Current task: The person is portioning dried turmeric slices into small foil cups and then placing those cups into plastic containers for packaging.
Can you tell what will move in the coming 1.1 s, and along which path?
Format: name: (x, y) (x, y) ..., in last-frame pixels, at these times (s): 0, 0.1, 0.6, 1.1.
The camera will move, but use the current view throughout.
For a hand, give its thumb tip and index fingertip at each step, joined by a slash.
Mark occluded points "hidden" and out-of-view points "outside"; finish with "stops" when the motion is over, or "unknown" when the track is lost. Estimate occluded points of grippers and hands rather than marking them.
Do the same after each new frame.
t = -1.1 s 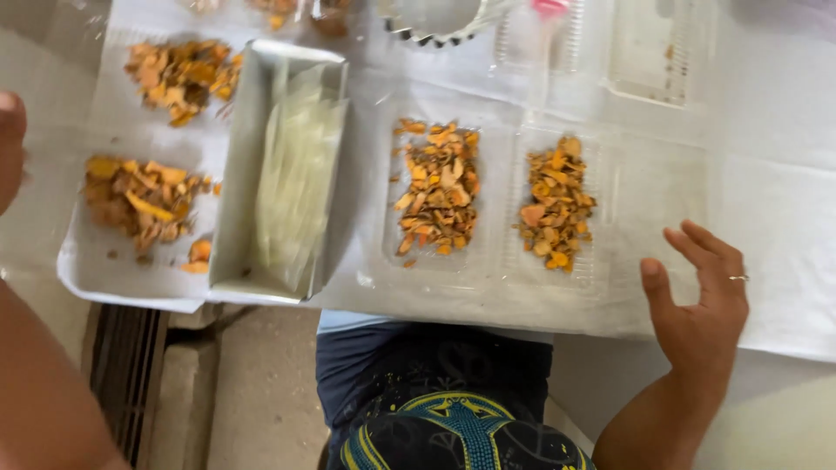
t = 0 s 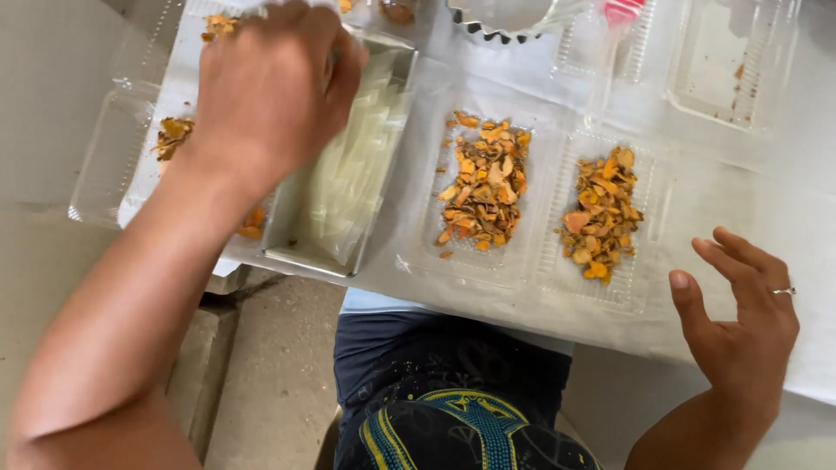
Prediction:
small clear plastic bag: hidden hidden (303, 40) (675, 423)
left hand: (349, 54)/(322, 57) (375, 16)/(336, 4) (316, 19)/(318, 73) (639, 469)/(641, 425)
right hand: (679, 272)/(701, 246) (683, 275)/(706, 250) (696, 276)/(721, 251) (573, 432)/(701, 361)

